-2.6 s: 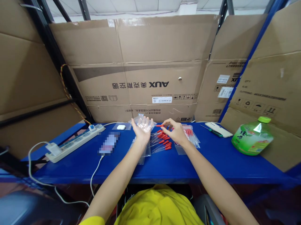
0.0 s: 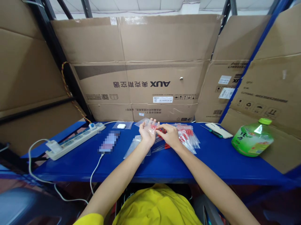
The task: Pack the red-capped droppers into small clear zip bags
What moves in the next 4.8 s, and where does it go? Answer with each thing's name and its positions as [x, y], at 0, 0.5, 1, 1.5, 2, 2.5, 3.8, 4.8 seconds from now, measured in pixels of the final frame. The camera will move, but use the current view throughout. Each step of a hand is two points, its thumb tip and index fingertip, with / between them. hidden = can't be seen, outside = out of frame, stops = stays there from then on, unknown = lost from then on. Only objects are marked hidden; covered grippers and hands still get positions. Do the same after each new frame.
small clear zip bag: [147, 125] [146, 126] [143, 126] [139, 124] [146, 125] [148, 126] [140, 123] [149, 125]
red-capped dropper: hidden hidden [164, 145] [161, 126] [152, 128] [152, 128] hidden hidden
red-capped dropper: hidden hidden hidden hidden hidden hidden [160, 127] [151, 128]
left hand: [145, 122]/[147, 121] [144, 123]/[146, 120] [139, 121]/[141, 120] [132, 121]/[136, 118] [143, 121]/[146, 120] [148, 123]/[153, 120] [134, 120]/[138, 117] [149, 122]/[155, 119]
right hand: [156, 130]/[156, 130] [161, 129]/[159, 129] [172, 144]/[169, 143] [169, 129]/[169, 128] [156, 133]/[155, 131] [158, 131]/[160, 131] [168, 127]/[167, 127] [157, 131]/[156, 131]

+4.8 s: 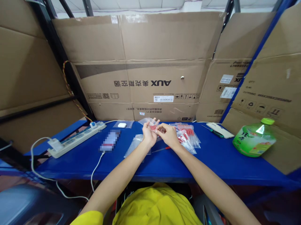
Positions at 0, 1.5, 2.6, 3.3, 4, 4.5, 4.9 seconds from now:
small clear zip bag: [149, 124] [146, 123] [151, 122] [155, 125] [155, 126] [159, 126] [169, 127]
red-capped dropper: [165, 149] [159, 125] [156, 125] hidden hidden hidden hidden
left hand: [150, 121]/[156, 118] [143, 120]/[146, 114] [151, 120]/[159, 115] [153, 120]/[158, 118] [161, 126]/[160, 124] [156, 122]/[163, 123] [160, 120]/[161, 125]
right hand: [157, 130]/[156, 131] [164, 128]/[164, 128] [162, 127]/[161, 126] [164, 123]/[165, 124] [163, 126]/[166, 126] [165, 124]/[165, 121] [174, 116]/[176, 119]

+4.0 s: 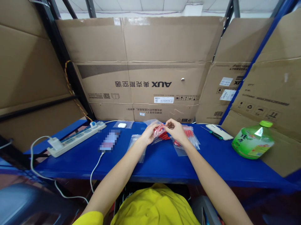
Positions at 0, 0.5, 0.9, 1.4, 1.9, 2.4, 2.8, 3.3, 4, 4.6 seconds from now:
small clear zip bag: [156, 127] [160, 127] [169, 128] [163, 129] [164, 132] [165, 132] [164, 132] [164, 133] [162, 132] [162, 132]
left hand: [161, 126]/[160, 125] [157, 122]/[163, 124] [161, 121]/[162, 125] [160, 117]/[160, 120] [164, 121]/[165, 123] stops
right hand: [163, 127]/[166, 127] [166, 125]/[165, 122] [174, 117]/[176, 120] [170, 120]/[172, 122] [165, 125]/[166, 126] stops

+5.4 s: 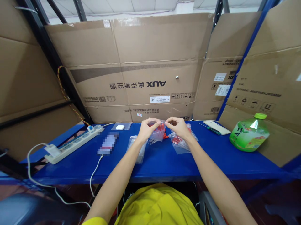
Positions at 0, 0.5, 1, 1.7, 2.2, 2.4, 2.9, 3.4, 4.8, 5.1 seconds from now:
small clear zip bag: [158, 131] [158, 132] [166, 126] [183, 131] [185, 133] stops
small clear zip bag: hidden [135, 148] [135, 148] [137, 148] [140, 138] [145, 135] [153, 125] [151, 125] [161, 116] [150, 120]
left hand: [161, 122]/[161, 123] [163, 124]/[163, 125] [158, 119]/[160, 120] [137, 138]/[135, 134] [137, 129]/[138, 130] [145, 123]/[146, 124] [156, 122]/[155, 122] [157, 126]/[155, 129] [154, 117]/[159, 129] [151, 115]/[156, 118]
right hand: [164, 123]/[165, 126] [163, 124]/[164, 126] [174, 117]/[174, 118] [186, 122]/[185, 122] [161, 125]/[159, 125] [157, 124]/[155, 123] [158, 124]/[158, 128] [159, 126]/[157, 128] [168, 122]/[167, 123] [161, 126]/[159, 125]

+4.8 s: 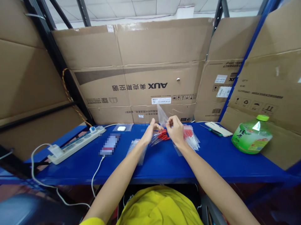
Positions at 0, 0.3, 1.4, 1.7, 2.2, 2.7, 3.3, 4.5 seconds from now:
small clear zip bag: [162, 117] [152, 121] [146, 125] [146, 125] [143, 126] [137, 124] [144, 125] [143, 127]
red-capped dropper: hidden hidden hidden hidden [161, 132] [159, 123] [150, 128] [146, 128]
left hand: [155, 118]/[160, 131] [152, 116]/[157, 119] [146, 118]/[148, 118] [144, 118]/[144, 118] [138, 119]/[141, 120] [129, 119]/[134, 119] [142, 119]/[143, 118] [142, 121]/[142, 120]
right hand: [169, 123]/[168, 124] [163, 128]/[160, 126] [156, 130]/[159, 125] [160, 130]/[160, 126] [165, 133]/[164, 131] [166, 124]/[165, 123] [154, 131]/[151, 129] [166, 133]/[162, 130]

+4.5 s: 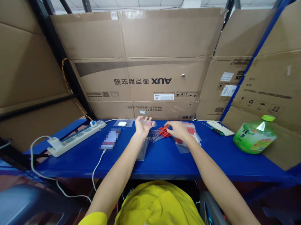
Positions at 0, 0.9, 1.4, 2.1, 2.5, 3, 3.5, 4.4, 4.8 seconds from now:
small clear zip bag: [145, 123] [139, 121] [146, 123] [149, 123] [148, 123] [145, 122] [141, 121] [147, 122] [149, 122]
red-capped dropper: [148, 124] [141, 121] hidden hidden hidden hidden hidden hidden hidden
red-capped dropper: [163, 129] [161, 125] [154, 125] [153, 125] hidden hidden hidden hidden hidden
red-capped dropper: hidden hidden hidden hidden hidden [162, 129] [162, 118] [153, 122] [152, 124]
left hand: [144, 117]/[145, 116] [135, 115]/[137, 114] [147, 119]/[147, 119] [153, 120]/[157, 116] [148, 119]/[148, 116] [143, 117]/[145, 115] [137, 116]/[141, 113] [149, 119]/[153, 114] [152, 120]/[154, 116]
right hand: [168, 130]/[164, 127] [168, 126]/[166, 126] [158, 128]/[157, 127] [160, 125]/[164, 126] [173, 126]/[168, 122] [167, 127]/[165, 125] [170, 121]/[168, 120] [158, 126]/[158, 125] [158, 125]/[158, 127]

